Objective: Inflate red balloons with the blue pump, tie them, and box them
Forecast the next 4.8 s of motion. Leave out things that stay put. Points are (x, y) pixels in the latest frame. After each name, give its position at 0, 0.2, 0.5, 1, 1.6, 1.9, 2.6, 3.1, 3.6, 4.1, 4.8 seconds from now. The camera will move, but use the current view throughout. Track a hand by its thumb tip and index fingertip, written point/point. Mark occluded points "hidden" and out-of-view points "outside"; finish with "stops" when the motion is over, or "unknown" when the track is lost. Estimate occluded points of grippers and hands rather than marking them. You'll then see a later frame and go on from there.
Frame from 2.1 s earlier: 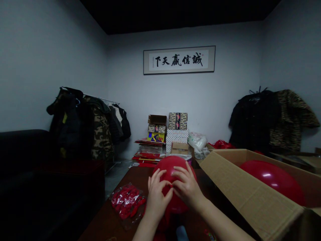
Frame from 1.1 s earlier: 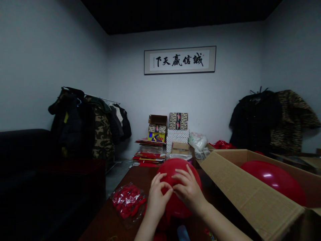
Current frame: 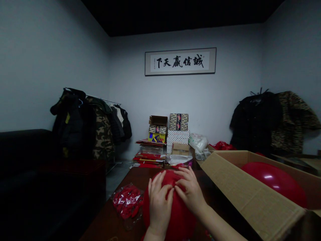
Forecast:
inflated red balloon: (170, 204) (171, 201) (181, 192) (173, 204) (190, 181) (175, 178) (177, 202) (177, 177) (178, 176) (184, 170) (242, 147)
left hand: (170, 188)/(173, 188) (169, 190)/(173, 189) (168, 189)/(172, 189) (168, 191)/(172, 190) (167, 190)/(170, 192) (166, 190)/(168, 192) (167, 190)/(170, 190) (168, 189)/(170, 190) (169, 192)/(174, 191) (193, 185)/(197, 185) (280, 177)/(284, 179)
right hand: (177, 186)/(176, 187) (177, 186)/(175, 187) (176, 187)/(175, 187) (176, 186)/(175, 187) (172, 189)/(171, 190) (175, 189)/(173, 189) (175, 191)/(172, 189) (176, 190)/(173, 185) (178, 190)/(175, 189) (202, 183)/(198, 181) (278, 169)/(283, 147)

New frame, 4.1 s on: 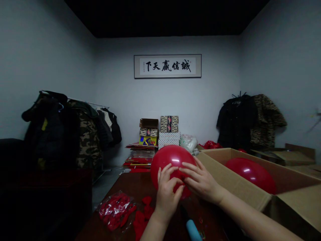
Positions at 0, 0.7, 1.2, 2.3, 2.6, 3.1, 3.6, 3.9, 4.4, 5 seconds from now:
inflated red balloon: (174, 171) (223, 146) (242, 156) (259, 163) (263, 163) (261, 167) stops
uninflated red balloon: hidden hidden hidden hidden hidden hidden hidden outside outside (160, 234)
left hand: (180, 185)/(183, 185) (251, 170)/(255, 171) (271, 183)/(273, 182) (239, 184)/(241, 176) (229, 187)/(231, 179) (207, 196)/(212, 188) (168, 236)/(174, 222) outside/(149, 240) outside/(147, 238) outside
right hand: (188, 183)/(185, 181) (250, 163)/(253, 143) (277, 175)/(271, 157) (272, 170)/(271, 156) (261, 173)/(259, 158) (227, 191)/(221, 174) (189, 232)/(182, 209) outside/(169, 231) outside (167, 220)/(165, 222)

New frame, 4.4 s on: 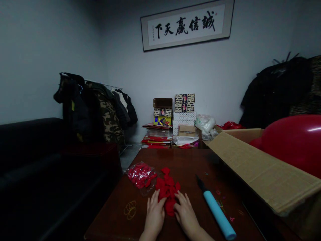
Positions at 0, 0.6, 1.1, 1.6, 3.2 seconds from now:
uninflated red balloon: (170, 206) (179, 197) (182, 211) (184, 213) (176, 187)
blue hand pump: (215, 208) (215, 208) (215, 208) (214, 205) (195, 219)
left hand: (159, 209)/(167, 197) (177, 208)/(179, 211) (182, 214)/(186, 218) (184, 211)/(184, 211) (173, 178)/(173, 178)
right hand: (180, 213)/(173, 209) (186, 188)/(183, 189) (187, 194)/(185, 192) (206, 203)/(212, 193) (198, 233)/(197, 218)

